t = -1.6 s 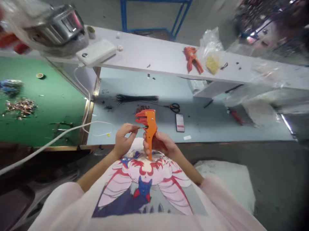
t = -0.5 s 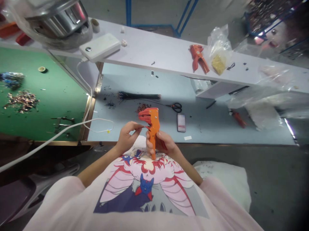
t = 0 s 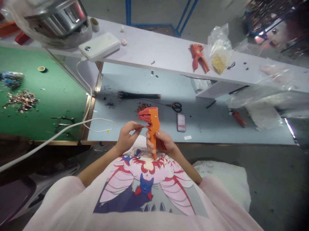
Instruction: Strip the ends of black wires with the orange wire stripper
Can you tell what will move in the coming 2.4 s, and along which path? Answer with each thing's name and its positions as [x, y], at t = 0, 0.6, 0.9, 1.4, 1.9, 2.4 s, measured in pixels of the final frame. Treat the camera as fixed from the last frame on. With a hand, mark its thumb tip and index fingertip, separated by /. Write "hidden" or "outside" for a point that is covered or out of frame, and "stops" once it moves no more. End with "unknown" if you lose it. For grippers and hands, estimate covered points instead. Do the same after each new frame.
orange wire stripper: [154, 124] [156, 119] [153, 117] [157, 122] [147, 133] [144, 133]
short black wire: [143, 127] [143, 122] [145, 119] [132, 119] [134, 124] [138, 128]
left hand: [141, 128]/[143, 128] [141, 125]/[143, 123] [143, 123]/[145, 122] [130, 124]/[131, 124] [132, 128]/[133, 128] [137, 130]/[139, 130]
right hand: [156, 132]/[150, 137] [157, 125]/[152, 131] [153, 117]/[151, 122] [154, 126]/[153, 127] [149, 136]/[149, 130] [143, 125]/[143, 128]

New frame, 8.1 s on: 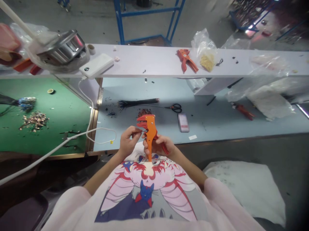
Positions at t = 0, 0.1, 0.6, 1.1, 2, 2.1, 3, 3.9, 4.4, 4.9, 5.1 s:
short black wire: [142, 130] [142, 131] [135, 127] [135, 125] [134, 128] [134, 128] [134, 128] [135, 125] [136, 126] stops
left hand: [140, 133]/[141, 133] [141, 133]/[142, 133] [133, 129]/[133, 129] [132, 128]/[133, 126] [132, 130]/[133, 129] [132, 130]/[133, 130] [133, 130]/[133, 130] [134, 128]/[135, 128] [135, 128]/[137, 128] stops
right hand: [157, 142]/[146, 136] [157, 142]/[146, 137] [156, 142]/[146, 138] [152, 140]/[144, 140] [151, 143]/[146, 143] [151, 143]/[146, 143] [148, 142]/[149, 146] [153, 135]/[150, 136] [152, 138]/[148, 138] [151, 140]/[147, 140] [151, 143]/[146, 141]

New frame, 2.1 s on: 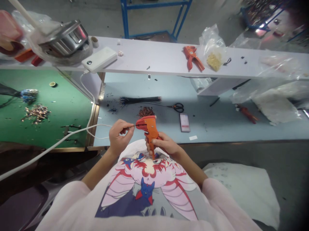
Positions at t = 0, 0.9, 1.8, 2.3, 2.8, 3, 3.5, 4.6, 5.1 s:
orange wire stripper: [152, 130] [150, 130] [152, 127] [151, 128] [150, 129] [150, 130] [150, 128] [157, 130] [160, 131]
right hand: [152, 141]/[147, 141] [149, 140]/[149, 144] [154, 134]/[150, 134] [153, 136]/[149, 137] [152, 138]/[148, 138] [152, 141]/[147, 139] [150, 139]/[147, 136] [152, 141]/[149, 140] [151, 139]/[154, 141]

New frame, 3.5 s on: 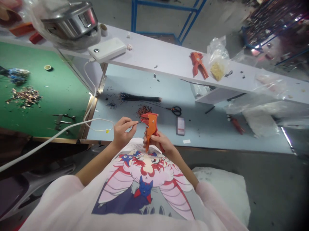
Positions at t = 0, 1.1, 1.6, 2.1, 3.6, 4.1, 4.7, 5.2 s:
orange wire stripper: [152, 126] [160, 130] [162, 131] [159, 130] [139, 131] [142, 133] [141, 131] [144, 132]
right hand: [151, 137]/[147, 134] [153, 139]/[148, 138] [150, 138]/[154, 139] [150, 135]/[152, 138] [144, 133]/[141, 132] [144, 124]/[140, 125] [144, 134]/[139, 136] [148, 132]/[145, 133]

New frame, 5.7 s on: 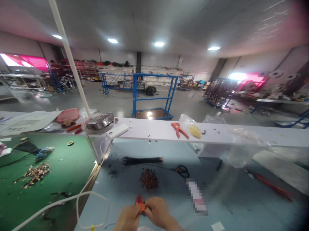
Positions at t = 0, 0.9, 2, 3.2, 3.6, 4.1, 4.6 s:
short black wire: hidden hidden [131, 201] [146, 195] [150, 194] [149, 197] [148, 199]
left hand: [140, 213]/[144, 216] [139, 214]/[142, 220] [131, 203]/[132, 211] [146, 198]/[145, 204] [147, 199]/[145, 208] [149, 205]/[146, 204] [148, 206]/[143, 203]
right hand: [147, 209]/[146, 214] [145, 207]/[143, 210] [160, 177]/[157, 175] [148, 191]/[148, 194] [153, 185]/[155, 191] [147, 197]/[148, 198] [180, 189]/[178, 192]

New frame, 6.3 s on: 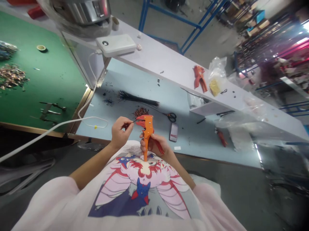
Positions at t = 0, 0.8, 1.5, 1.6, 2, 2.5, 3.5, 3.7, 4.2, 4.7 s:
short black wire: [135, 121] [142, 129] [143, 130] [143, 131] [142, 130] [141, 130] stops
left hand: [132, 124]/[132, 124] [139, 130]/[141, 130] [140, 132]/[144, 132] [140, 132]/[144, 132] [140, 133]/[144, 132] [139, 132]/[142, 132] [141, 130]/[141, 129] stops

